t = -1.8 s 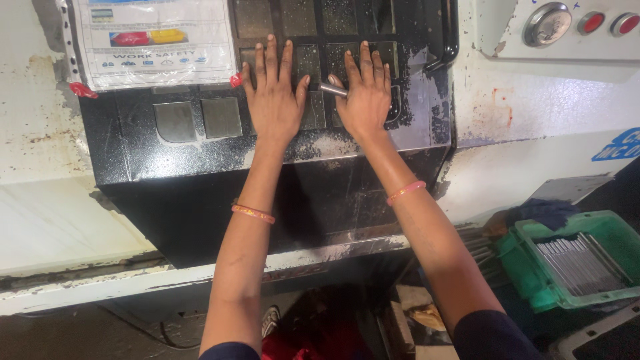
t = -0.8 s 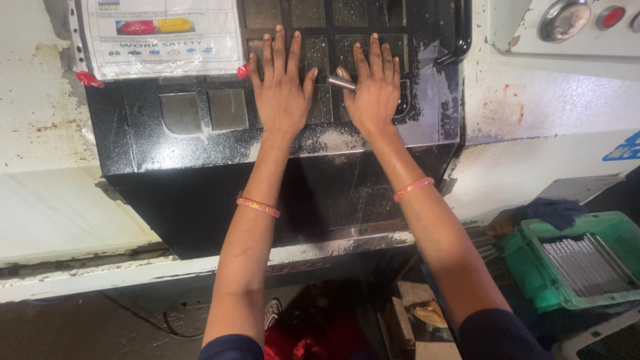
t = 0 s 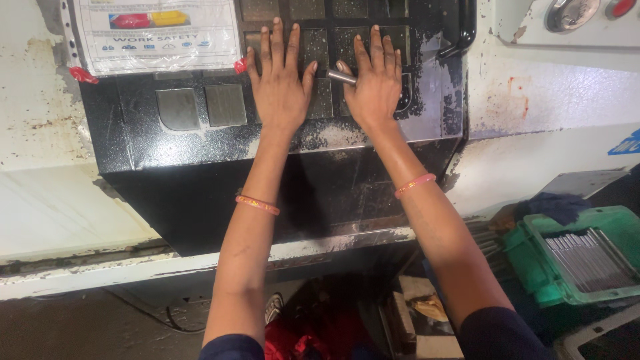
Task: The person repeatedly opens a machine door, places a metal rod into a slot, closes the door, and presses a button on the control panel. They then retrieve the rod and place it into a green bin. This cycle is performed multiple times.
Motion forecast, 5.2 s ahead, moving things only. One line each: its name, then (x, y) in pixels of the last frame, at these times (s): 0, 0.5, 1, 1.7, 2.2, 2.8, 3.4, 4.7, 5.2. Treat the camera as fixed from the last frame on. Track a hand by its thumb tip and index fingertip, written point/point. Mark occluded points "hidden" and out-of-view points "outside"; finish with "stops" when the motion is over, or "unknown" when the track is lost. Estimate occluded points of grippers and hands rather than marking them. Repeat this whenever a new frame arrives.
short steel rod: (343, 77) (345, 76) (345, 75) (343, 75) (343, 75) (450, 189) (458, 333) (458, 263) (413, 279)
right hand: (341, 63)/(359, 39) (341, 63)/(360, 39) (342, 62)/(361, 37) (340, 62)/(359, 38) (340, 62)/(358, 37) (434, 186)/(438, 171) (456, 331)/(458, 328) (468, 249)/(460, 246) (422, 265)/(413, 258)

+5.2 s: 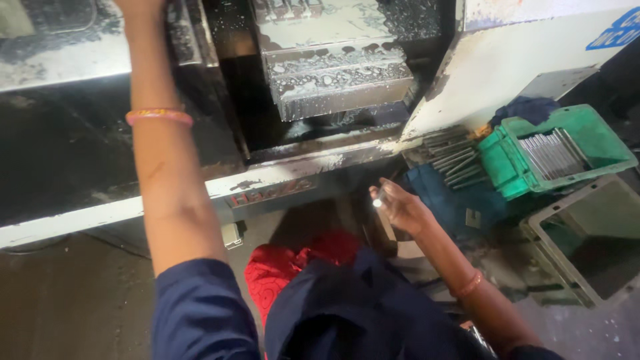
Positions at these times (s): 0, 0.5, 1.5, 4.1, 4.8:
short steel rod: (380, 198) (309, 121) outside outside outside
right hand: (389, 183)/(380, 178) (312, 107)/(300, 105) outside outside outside

